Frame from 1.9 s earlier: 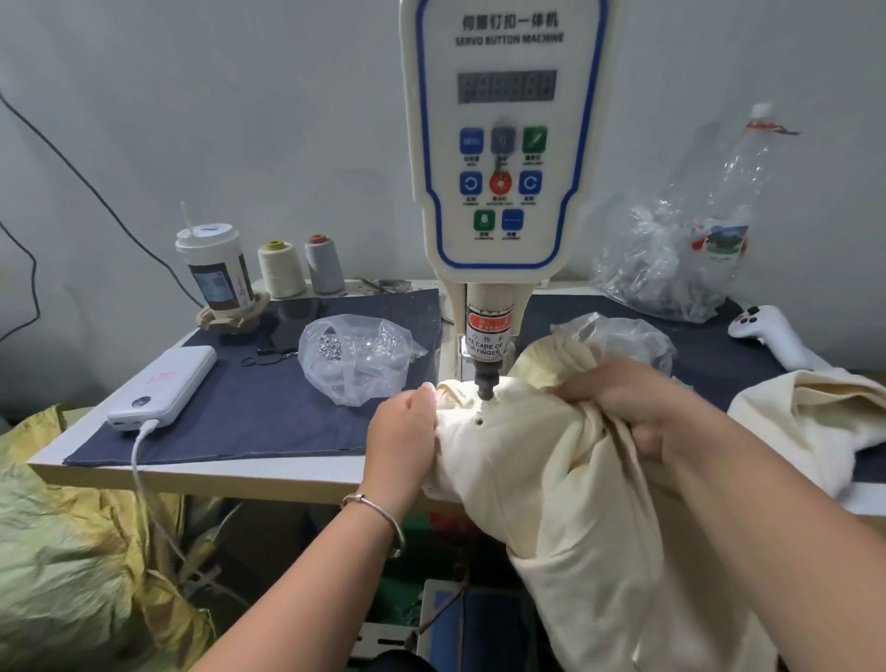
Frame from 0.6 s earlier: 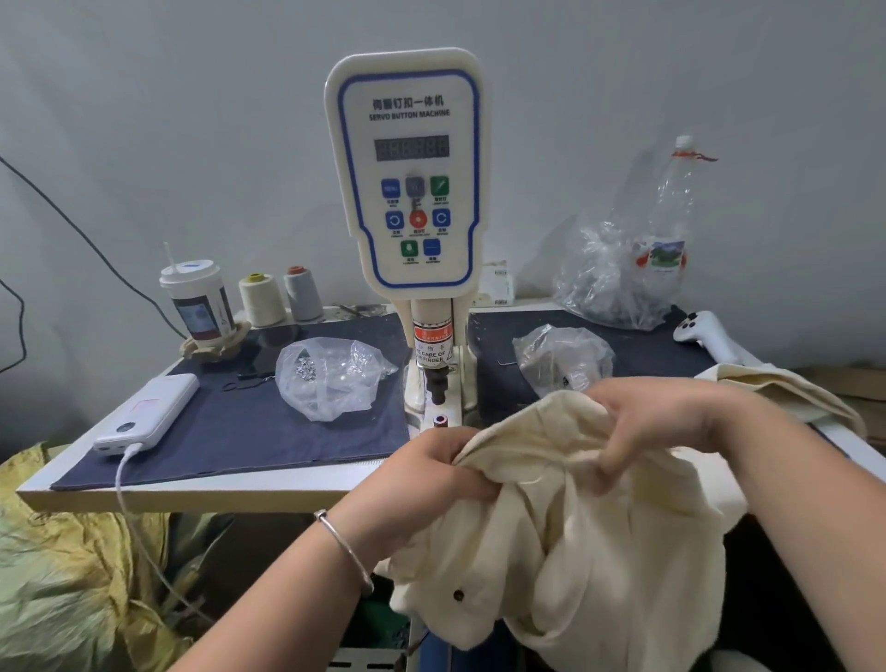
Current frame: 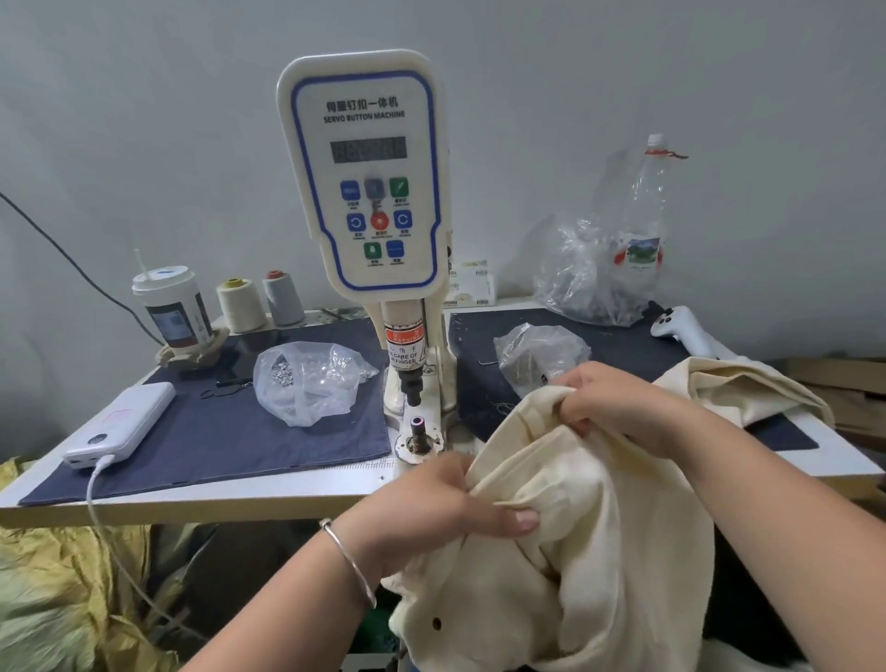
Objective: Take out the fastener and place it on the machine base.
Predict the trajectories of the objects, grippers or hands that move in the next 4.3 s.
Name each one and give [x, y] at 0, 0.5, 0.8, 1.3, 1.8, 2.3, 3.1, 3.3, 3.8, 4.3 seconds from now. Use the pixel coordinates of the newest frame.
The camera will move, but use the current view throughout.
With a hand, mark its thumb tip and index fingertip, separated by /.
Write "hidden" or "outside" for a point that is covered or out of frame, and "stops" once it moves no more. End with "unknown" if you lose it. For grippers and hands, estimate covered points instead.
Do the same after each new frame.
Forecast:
cream trousers: [581, 547] [571, 549] [539, 539] [530, 537] [524, 556] [511, 548] [504, 548] [499, 555] [477, 559] [475, 560]
small metal rivet cap: hidden hidden hidden hidden hidden hidden hidden [451, 398] [422, 401] [416, 407]
left hand: [530, 518]/[534, 502] [494, 526]/[504, 529] [430, 537]/[437, 531] [402, 503]/[396, 475] [383, 508]/[364, 509] [378, 500]/[350, 502] [388, 499]/[352, 498] [390, 499]/[353, 498] [391, 499]/[356, 498] [393, 498]/[371, 490]
right hand: [580, 429]/[572, 417] [567, 378]/[546, 375] [552, 377]/[546, 376] [550, 382]/[547, 385] [543, 393]/[547, 388] [542, 387]/[543, 383] [542, 371]/[543, 379] [448, 403]/[453, 407] [417, 410]/[419, 414] [417, 413]/[419, 413]

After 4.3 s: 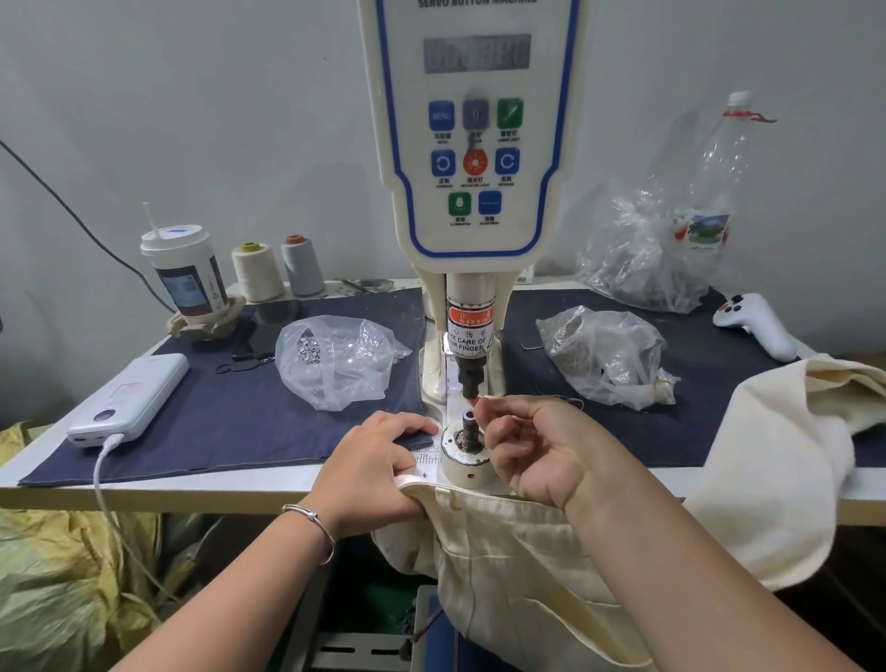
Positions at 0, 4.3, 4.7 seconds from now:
right hand: [473, 407]/[478, 407] [268, 405]/[271, 409] [527, 401]/[527, 405]

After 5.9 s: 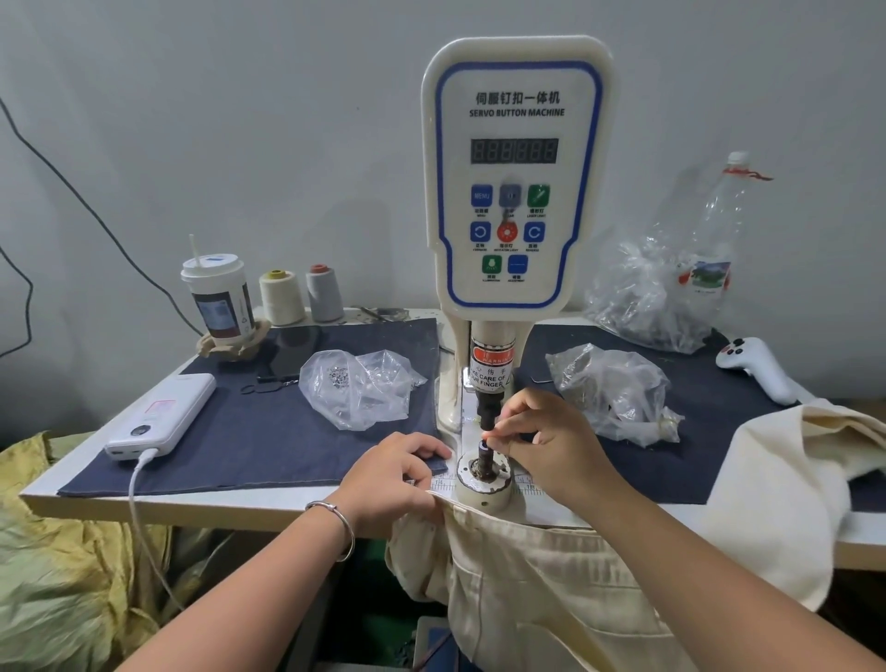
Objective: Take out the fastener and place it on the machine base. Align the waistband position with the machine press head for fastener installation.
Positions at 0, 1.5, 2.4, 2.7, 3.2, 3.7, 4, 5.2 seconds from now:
cream trousers: [547, 589] [606, 598] [610, 586] [605, 586] [598, 582] [598, 588] [566, 554] [544, 546]
left hand: [431, 504]/[407, 502] [472, 451]/[492, 493] [467, 523]/[492, 510] [439, 585]/[466, 572] [484, 507]/[498, 503] [486, 574]/[499, 549] [464, 469]/[475, 474] [446, 424]/[420, 449]
right hand: [486, 440]/[494, 437] [587, 514]/[571, 510] [552, 496]/[557, 486] [574, 490]/[556, 483] [564, 495]/[548, 487] [538, 481]/[533, 488] [512, 424]/[508, 433] [510, 406]/[530, 423]

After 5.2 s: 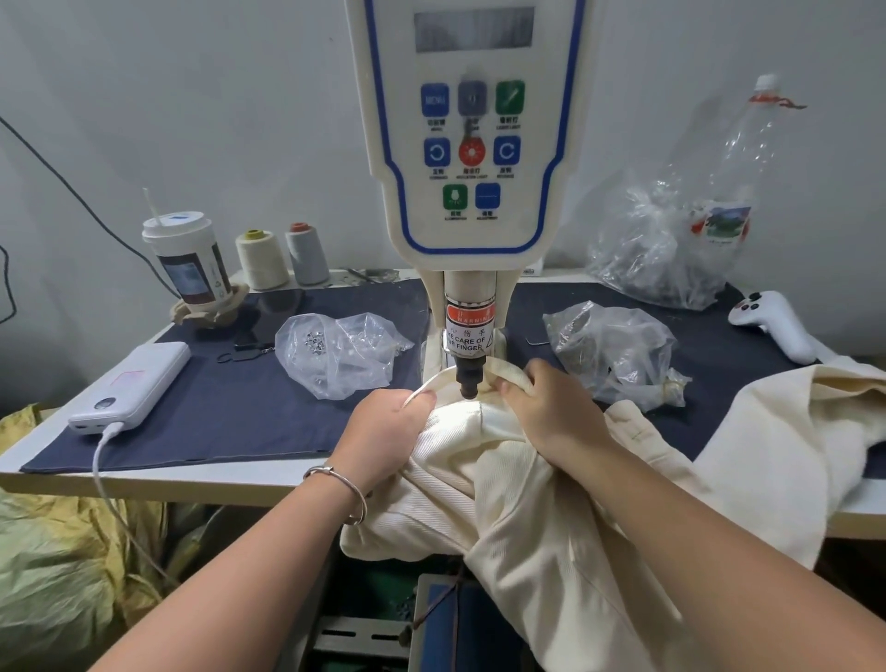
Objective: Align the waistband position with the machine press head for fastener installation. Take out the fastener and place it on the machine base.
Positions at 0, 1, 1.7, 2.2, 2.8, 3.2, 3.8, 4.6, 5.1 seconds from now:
cream trousers: [533, 520] [533, 526] [533, 527] [534, 524] [536, 531] [568, 528] [656, 617] [632, 606] [579, 588]
left hand: [429, 392]/[398, 419] [427, 400]/[405, 433] [426, 400]/[403, 435] [428, 401]/[404, 436] [426, 394]/[405, 433] [461, 409]/[441, 440] [563, 537]/[561, 465] [531, 636]/[542, 595] [439, 551]/[425, 564]
right hand: [499, 371]/[521, 389] [512, 386]/[527, 400] [515, 386]/[530, 403] [518, 389]/[534, 406] [519, 389]/[535, 408] [539, 400]/[538, 409] [486, 426]/[506, 445] [607, 441]/[561, 431] [627, 373]/[608, 366]

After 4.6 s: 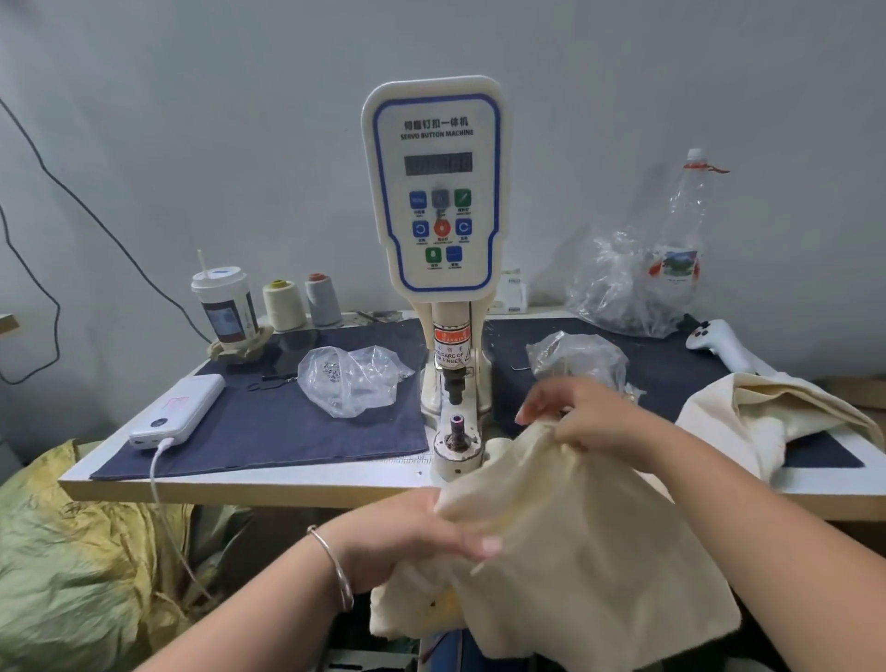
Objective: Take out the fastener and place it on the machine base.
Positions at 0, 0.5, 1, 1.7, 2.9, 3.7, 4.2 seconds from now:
cream trousers: [574, 547] [546, 555] [506, 535] [499, 533] [505, 552] stops
left hand: [494, 559]/[508, 543] [433, 530]/[422, 540] [408, 483]/[417, 482] [410, 482]/[421, 478] [400, 503]/[411, 477] stops
right hand: [560, 431]/[524, 424] [590, 388]/[575, 383] [575, 388]/[570, 388] [581, 383]/[576, 389] [457, 406]/[457, 412] [465, 413]/[452, 411] [479, 406]/[461, 406]

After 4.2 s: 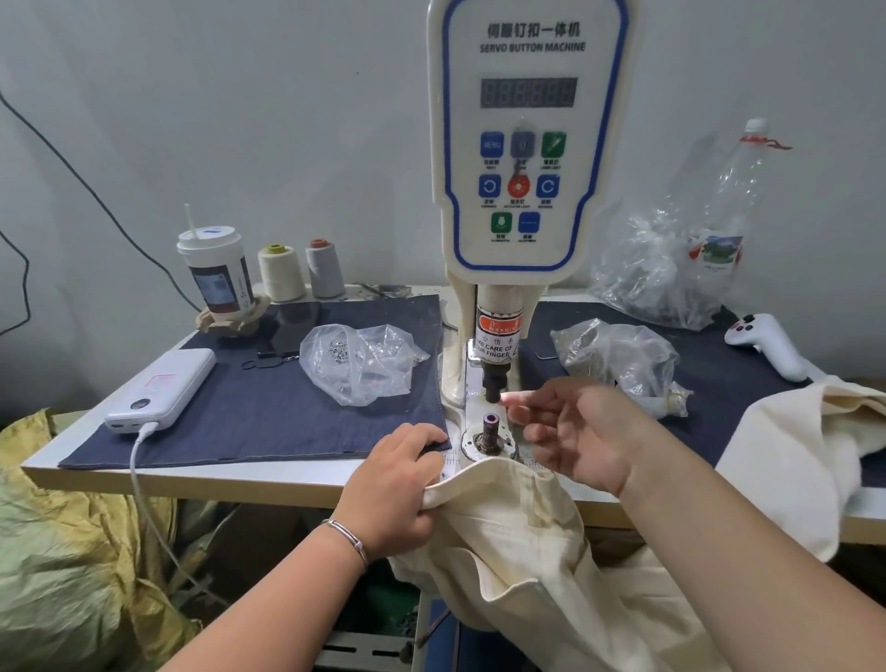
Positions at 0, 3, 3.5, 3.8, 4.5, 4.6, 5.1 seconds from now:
right hand: [522, 407]/[500, 406] [352, 353]/[344, 351] [349, 344]/[345, 342] [327, 404]/[334, 408] [601, 418]/[604, 423] [601, 423]/[603, 426] [598, 435]/[601, 429]

